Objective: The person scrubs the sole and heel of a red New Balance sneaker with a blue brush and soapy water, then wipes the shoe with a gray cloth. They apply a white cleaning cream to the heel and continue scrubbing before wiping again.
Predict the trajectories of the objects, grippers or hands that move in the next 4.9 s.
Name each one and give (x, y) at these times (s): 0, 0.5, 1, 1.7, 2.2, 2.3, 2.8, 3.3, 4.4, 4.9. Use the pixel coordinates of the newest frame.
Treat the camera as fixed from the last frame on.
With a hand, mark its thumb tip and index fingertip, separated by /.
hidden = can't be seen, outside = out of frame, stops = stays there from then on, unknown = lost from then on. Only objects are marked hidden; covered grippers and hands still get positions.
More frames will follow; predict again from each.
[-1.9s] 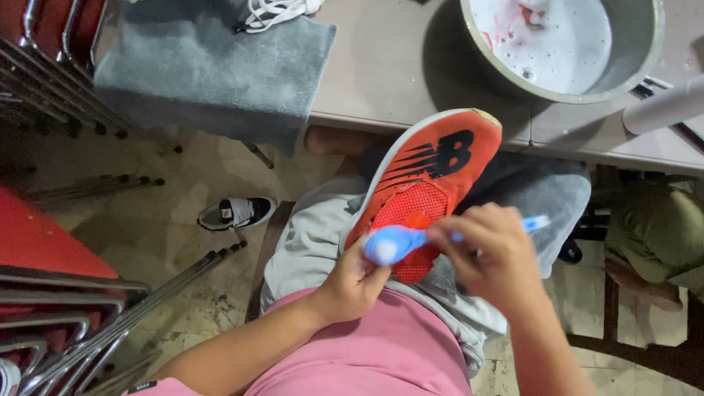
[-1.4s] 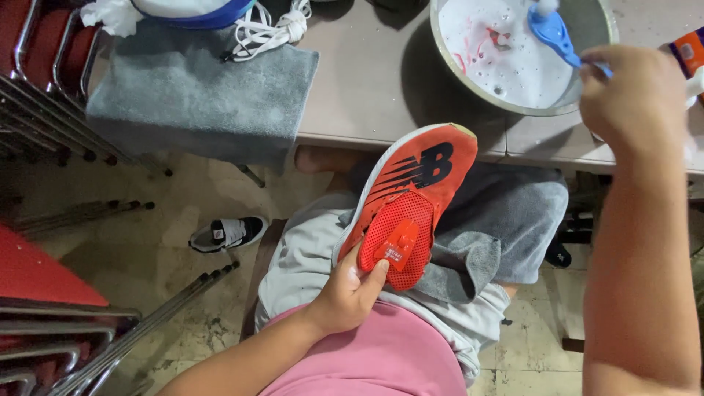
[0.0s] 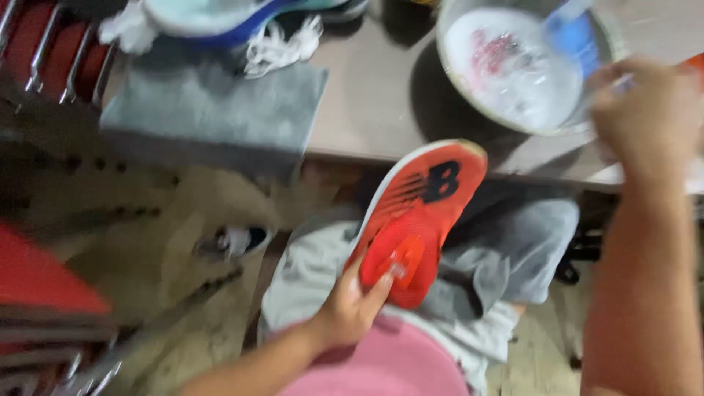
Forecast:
red New Balance sneaker: (412, 225) (414, 221) (413, 199) (415, 209) (419, 214) (420, 214) (415, 215) (422, 213) stops
blue scrub brush: (605, 72) (624, 84) (567, 143) (487, 229) (482, 216) (446, 250) (493, 215) (498, 248) (490, 224) (481, 235)
left hand: (392, 259)/(401, 256) (390, 260)/(404, 241) (390, 260)/(402, 252) (389, 264)/(403, 256) (399, 265)/(411, 249) (397, 266)/(409, 249) (392, 267)/(409, 254) (375, 249)/(407, 239) (369, 248)/(404, 252) (369, 247)/(400, 262)
right hand: (616, 58)/(612, 59) (631, 63)/(635, 64) (623, 83)/(624, 84) (466, 231)/(465, 229) (452, 219)/(457, 217) (431, 241)/(434, 241) (471, 216)/(466, 222) (474, 242)/(474, 252) (456, 233)/(451, 235) (463, 234)/(454, 238)

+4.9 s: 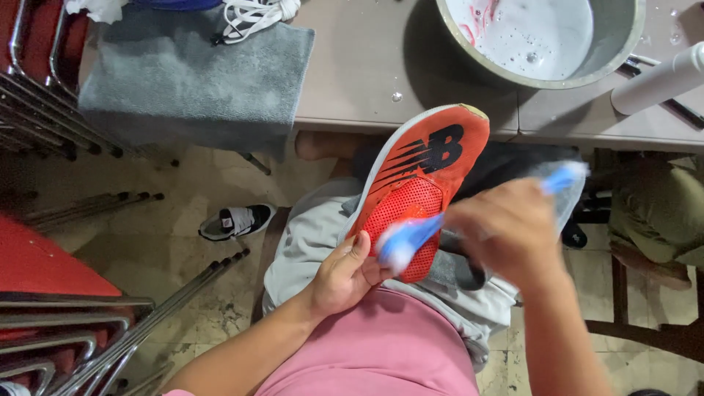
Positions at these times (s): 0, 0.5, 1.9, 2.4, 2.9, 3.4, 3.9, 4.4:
blue scrub brush: (479, 211) (453, 248) (457, 214) (457, 213) (464, 207) (479, 203) (456, 213) (485, 194)
left hand: (364, 230)/(396, 244) (358, 227)/(393, 220) (362, 230)/(393, 227) (365, 230)/(399, 230) (365, 232)/(401, 232) (370, 232)/(407, 231) stops
right hand: (460, 211)/(451, 216) (441, 240)/(443, 240) (443, 203)/(446, 202) (439, 199)/(445, 196) (443, 199)/(447, 198) (459, 193)/(461, 194) (440, 203)/(445, 202) (465, 189)/(467, 189)

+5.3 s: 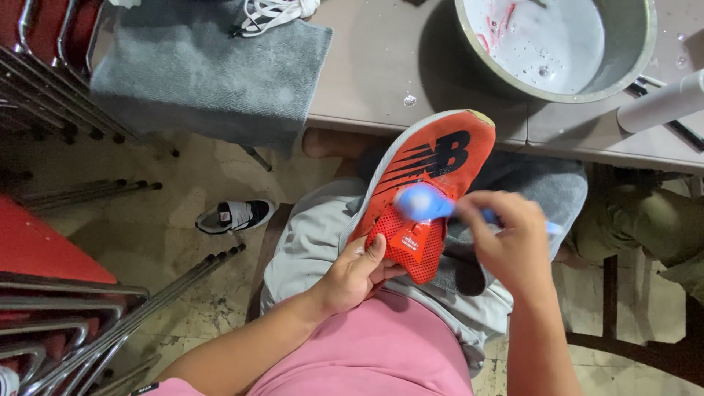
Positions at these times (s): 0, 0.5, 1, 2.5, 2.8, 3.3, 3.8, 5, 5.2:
blue scrub brush: (475, 213) (472, 217) (458, 227) (477, 213) (478, 214) (453, 237) (479, 212) (473, 210) (461, 218)
right hand: (458, 204)/(463, 204) (453, 211)/(457, 208) (444, 217)/(447, 215) (456, 209)/(461, 208) (455, 210)/(461, 209) (440, 232)/(442, 227) (456, 208)/(460, 207) (455, 203)/(460, 204) (445, 212)/(450, 212)

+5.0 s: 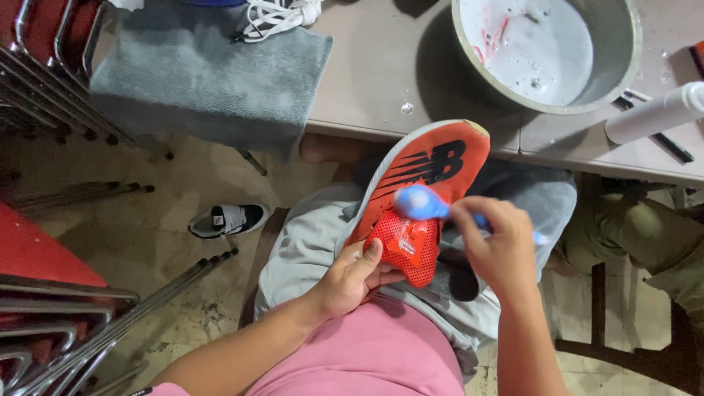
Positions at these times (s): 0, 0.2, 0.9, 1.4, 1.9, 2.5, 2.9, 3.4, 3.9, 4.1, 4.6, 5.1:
blue scrub brush: (469, 216) (457, 223) (458, 229) (470, 219) (475, 214) (463, 223) (466, 217) (466, 254) (463, 234) (491, 207) (610, 95) (619, 86)
left hand: (378, 235)/(413, 242) (379, 238)/(413, 244) (379, 238)/(413, 246) (377, 238)/(412, 244) (375, 238)/(410, 242) (380, 236)/(413, 243) (374, 233)/(407, 240) (367, 230)/(401, 228) (384, 239)/(412, 240) (383, 249)/(411, 250) (375, 246)/(408, 239) (370, 238)/(404, 237)
right hand: (451, 208)/(456, 209) (441, 217)/(446, 217) (446, 220)/(450, 216) (447, 214)/(452, 212) (449, 212)/(455, 212) (443, 217)/(447, 215) (452, 214)/(455, 211) (455, 250)/(457, 247) (448, 229)/(450, 227) (464, 213)/(463, 215) (600, 101)/(600, 81) (432, 276)/(439, 254)

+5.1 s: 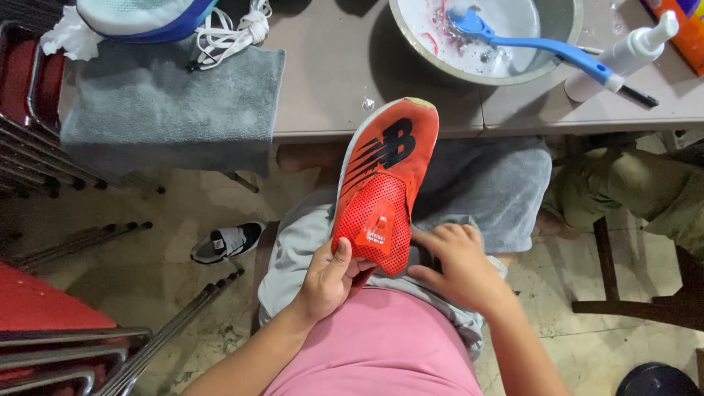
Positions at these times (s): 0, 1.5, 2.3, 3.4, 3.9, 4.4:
red New Balance sneaker: (382, 189) (397, 187) (388, 186) (376, 187) (373, 185) (365, 185)
small gray cloth: (431, 262) (391, 169) (402, 334) (462, 275) stops
left hand: (342, 236)/(377, 230) (317, 236)/(393, 202) (303, 223)/(373, 203) (314, 232)/(356, 213) (314, 231)/(354, 210) (316, 242)/(342, 215)
right hand: (417, 263)/(420, 240) (367, 222)/(391, 223) (461, 349)/(468, 346) (461, 265)/(477, 251) unknown

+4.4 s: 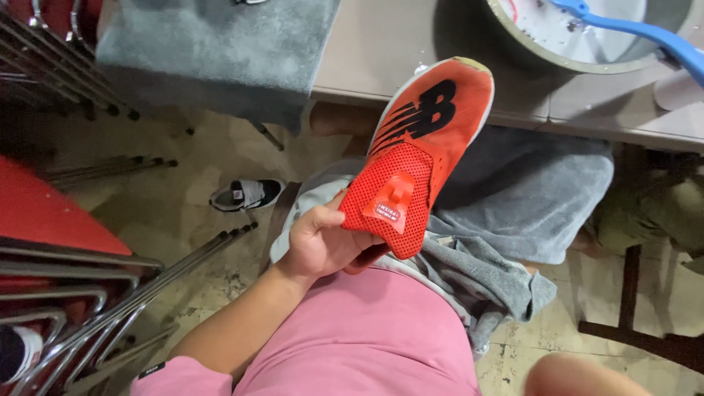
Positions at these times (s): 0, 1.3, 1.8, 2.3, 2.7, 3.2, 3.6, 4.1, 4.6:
red New Balance sneaker: (409, 163) (411, 134) (425, 106) (445, 73) (441, 58) (436, 83) (442, 83) (442, 93) (413, 95)
white pump bottle: (679, 88) (679, 88) (631, 89) (572, 89) (515, 90) (509, 91) (550, 63) outside outside
left hand: (343, 213)/(377, 190) (399, 52)/(407, 45) (430, 41)/(416, 62) (449, 9)/(457, 7) (444, 4)/(450, 14) (448, 15)/(460, 26) (453, 17)/(468, 19) (455, 20)/(463, 23) outside/(409, 0)
right hand: (676, 316)/(684, 323) outside unknown

